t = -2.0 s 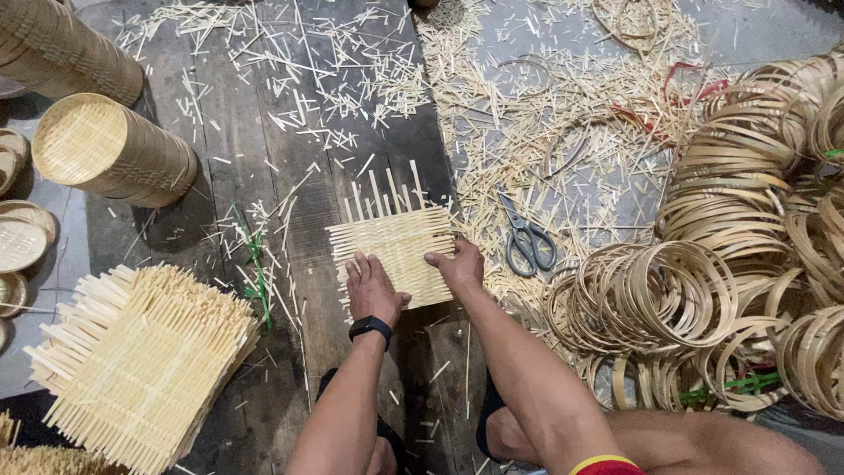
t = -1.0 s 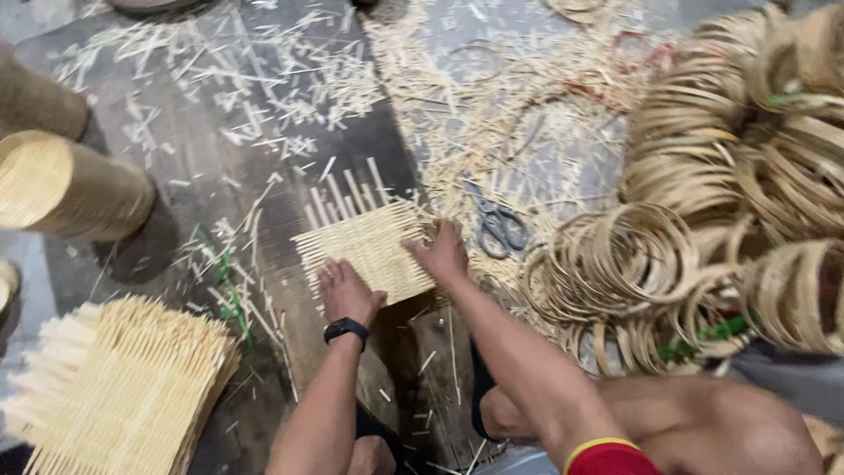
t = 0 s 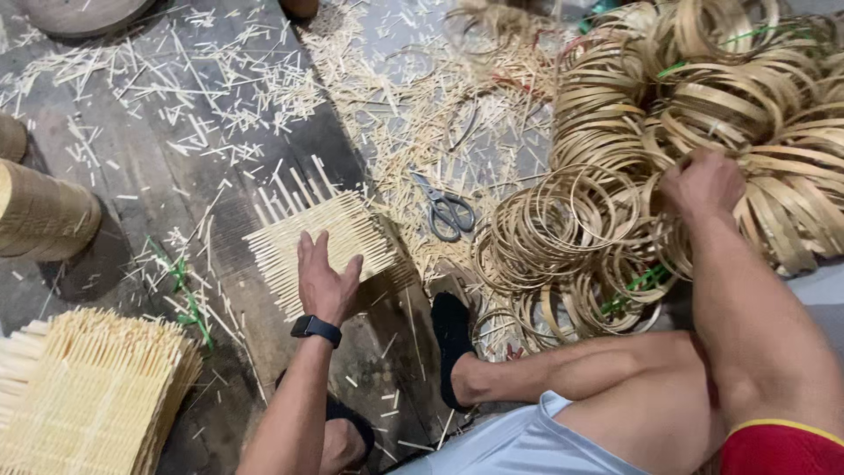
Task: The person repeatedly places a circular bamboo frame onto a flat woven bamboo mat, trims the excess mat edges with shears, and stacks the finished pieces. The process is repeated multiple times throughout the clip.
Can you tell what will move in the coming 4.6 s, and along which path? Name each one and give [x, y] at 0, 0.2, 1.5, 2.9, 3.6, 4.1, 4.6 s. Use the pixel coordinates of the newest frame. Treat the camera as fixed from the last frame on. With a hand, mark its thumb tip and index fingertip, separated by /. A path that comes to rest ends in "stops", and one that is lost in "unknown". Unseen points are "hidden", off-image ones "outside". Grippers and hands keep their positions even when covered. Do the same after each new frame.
woven bamboo mat: [320, 251] [319, 251] [319, 251] [319, 251] [324, 231] [328, 223] [333, 255]
circular bamboo frame: [686, 208] [679, 201] [316, 252] [329, 256] [329, 242] [326, 228] [330, 252]
left hand: [359, 258]/[324, 232] [376, 253]/[343, 230] [272, 271]/[273, 268] [293, 271]/[285, 272] [309, 216]/[306, 211] [300, 207]/[303, 210] [313, 216]/[312, 225]
right hand: [674, 169]/[680, 164] [670, 159]/[667, 155] [341, 229]/[346, 224] [358, 228]/[361, 223] [314, 295]/[306, 260] [319, 279]/[295, 249] [317, 208]/[324, 215]

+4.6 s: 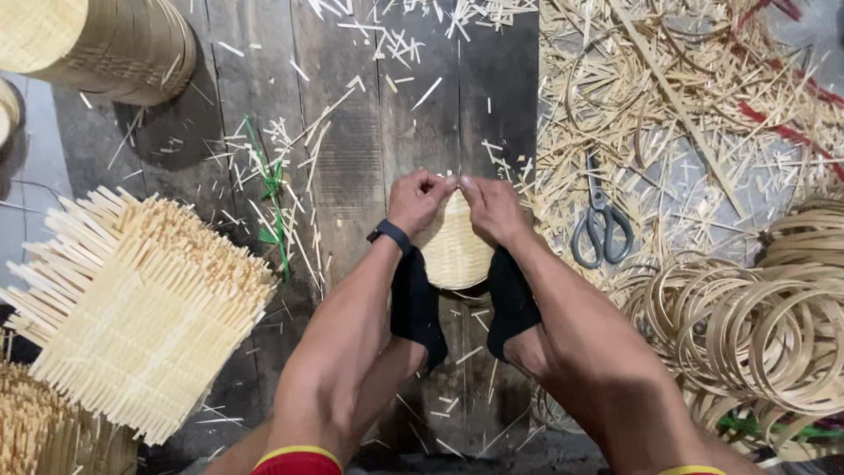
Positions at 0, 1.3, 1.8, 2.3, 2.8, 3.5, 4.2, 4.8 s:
woven bamboo mat: [455, 240] [460, 259] [442, 251] [452, 260] [466, 261] [471, 257] stops
circular bamboo frame: [455, 237] [460, 260] [442, 251] [452, 260] [467, 262] [472, 258] stops
metal shears: [599, 218] [591, 221] [574, 241] [541, 260] [528, 236] [527, 235] [525, 237] [548, 241]
round wooden mold with block handle: hidden [448, 246] [438, 246] [449, 254] [466, 257] [468, 255] [472, 263] [470, 256]
left hand: [454, 183]/[445, 187] [450, 321]/[465, 307] [470, 275]/[444, 212] [456, 290]/[440, 225] [461, 289]/[474, 234] [485, 293]/[486, 241] [498, 285]/[447, 238] [481, 286]/[461, 225]
right hand: [466, 180]/[466, 185] [594, 270]/[610, 265] [565, 283]/[571, 275] [539, 282]/[560, 270] [552, 259]/[565, 241] [547, 253]/[563, 239] [544, 260]/[570, 229] [556, 264]/[582, 236]

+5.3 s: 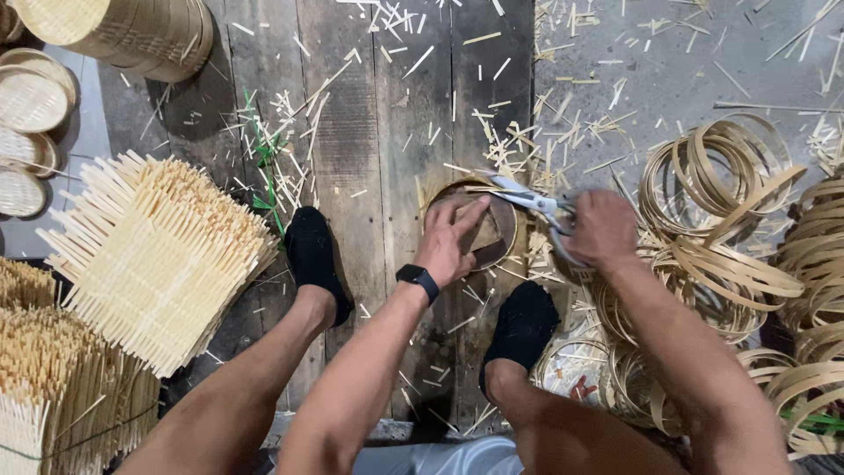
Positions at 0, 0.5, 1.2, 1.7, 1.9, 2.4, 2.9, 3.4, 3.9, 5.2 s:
woven bamboo mat: [471, 224] [473, 222] [467, 223] [464, 223] [468, 219] [476, 220] [485, 231] [485, 232] [466, 246] [423, 240]
circular bamboo frame: [471, 224] [471, 222] [465, 224] [464, 224] [467, 222] [471, 223] [477, 235] [477, 234] [465, 242] [445, 225]
metal shears: [547, 208] [531, 203] [542, 205] [563, 195] [565, 185] [573, 197] [587, 176] stops
left hand: [470, 260]/[488, 198] [492, 254]/[484, 195] [491, 265]/[494, 213] [469, 266]/[496, 225] [483, 265]/[493, 217] [485, 267]/[495, 216] [490, 200]/[486, 188] [485, 193]/[485, 184] [427, 237]/[420, 234] [424, 223]/[424, 209]
right hand: [552, 228]/[579, 207] [542, 226]/[572, 202] [552, 227]/[574, 197] [569, 213]/[584, 214] [561, 206]/[592, 203] [578, 215]/[584, 201] [512, 237]/[515, 230] [506, 228]/[513, 225] [502, 254]/[506, 257] [449, 267]/[498, 220]

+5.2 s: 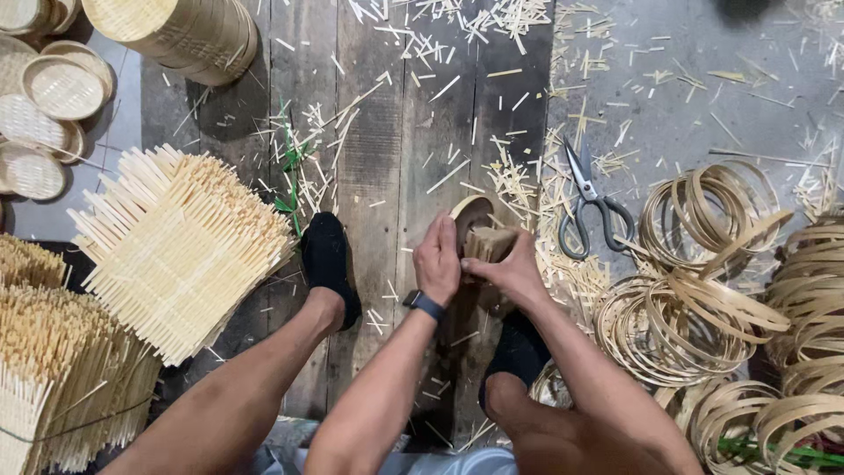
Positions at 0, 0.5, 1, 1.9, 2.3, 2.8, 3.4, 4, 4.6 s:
woven bamboo mat: [470, 218] [437, 225] [444, 191] outside outside [129, 20] stops
circular bamboo frame: [470, 222] [437, 223] [439, 190] outside outside [128, 8] stops
round wooden mold with block handle: [485, 240] [537, 227] [536, 248] [544, 271] [498, 254] [452, 248] [417, 258] stops
woven bamboo mat: [181, 256] [181, 256] [181, 256] [181, 256] [181, 256] [163, 247] [148, 281] [181, 251] [188, 242]
left hand: [447, 220]/[445, 210] [402, 188]/[404, 201] [438, 238]/[447, 219] [177, 45]/[179, 34] [171, 42]/[158, 12] [234, 317]/[164, 245] [163, 286]/[153, 271] [245, 308]/[204, 247] [210, 297]/[181, 256]
right hand: [464, 266]/[511, 227] [558, 254]/[541, 236] [573, 268]/[550, 261] [587, 293]/[570, 282] [564, 273]/[549, 256] [518, 250]/[508, 245] [513, 260]/[503, 261] [514, 268]/[502, 271] [517, 265]/[502, 269]

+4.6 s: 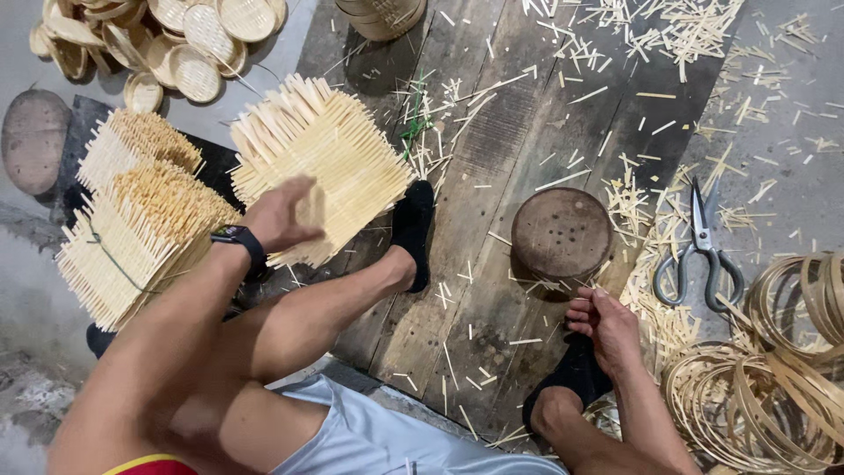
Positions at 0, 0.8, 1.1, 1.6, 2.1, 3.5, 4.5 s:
woven bamboo mat: [322, 172] [335, 93] [561, 224] [568, 236] [564, 239] [592, 241] [592, 241]
circular bamboo frame: hidden hidden hidden hidden outside [660, 386] [624, 286]
left hand: [319, 226]/[306, 184] [246, 87]/[239, 85] [511, 197]/[502, 195] [519, 230]/[500, 196] [525, 233]/[495, 189] [648, 222]/[638, 315] [561, 198]/[578, 211]
right hand: [600, 292]/[580, 292] [633, 282]/[611, 280] [619, 266]/[623, 244] [609, 258]/[613, 248] [841, 310]/outside [654, 313]/[662, 301] [759, 258]/[703, 257]

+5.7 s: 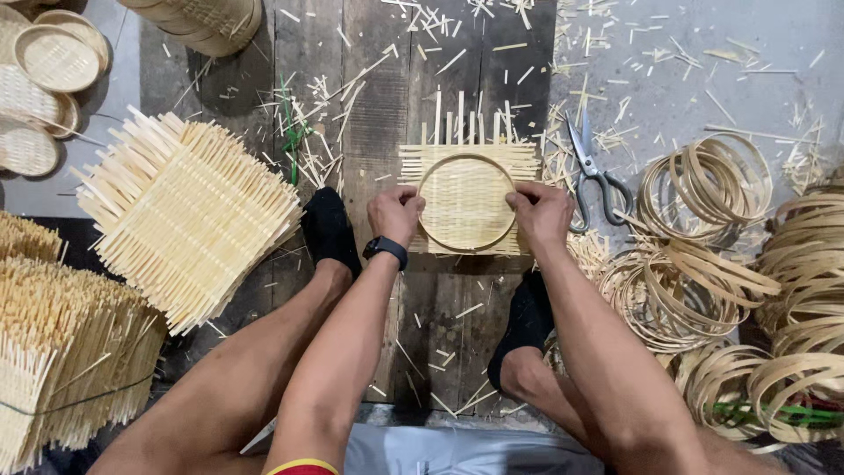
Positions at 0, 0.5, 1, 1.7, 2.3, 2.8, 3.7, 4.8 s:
metal shears: [592, 174] [592, 174] [592, 174] [592, 174] [592, 174] [592, 174] [564, 204] [530, 218]
round wooden mold with block handle: hidden hidden hidden hidden hidden [483, 206] [470, 184] [477, 209]
woven bamboo mat: [467, 195] [467, 195] [467, 195] [483, 169] [470, 188] [494, 158] [490, 167] [491, 192]
circular bamboo frame: [466, 203] [467, 205] [470, 206] [481, 198] [470, 205] [485, 167] [469, 185] [476, 207]
left hand: [417, 200]/[414, 191] [421, 203]/[416, 195] [425, 197]/[419, 198] [477, 152]/[479, 148] [468, 153]/[465, 155] [471, 183]/[473, 164] [488, 211]/[471, 154] [486, 239]/[476, 181]
right hand: [511, 196]/[519, 185] [512, 197]/[519, 190] [512, 197]/[518, 192] [455, 226]/[455, 192] [481, 149]/[484, 169] [636, 155]/[647, 155] [553, 230]/[554, 225] [551, 227]/[560, 225]

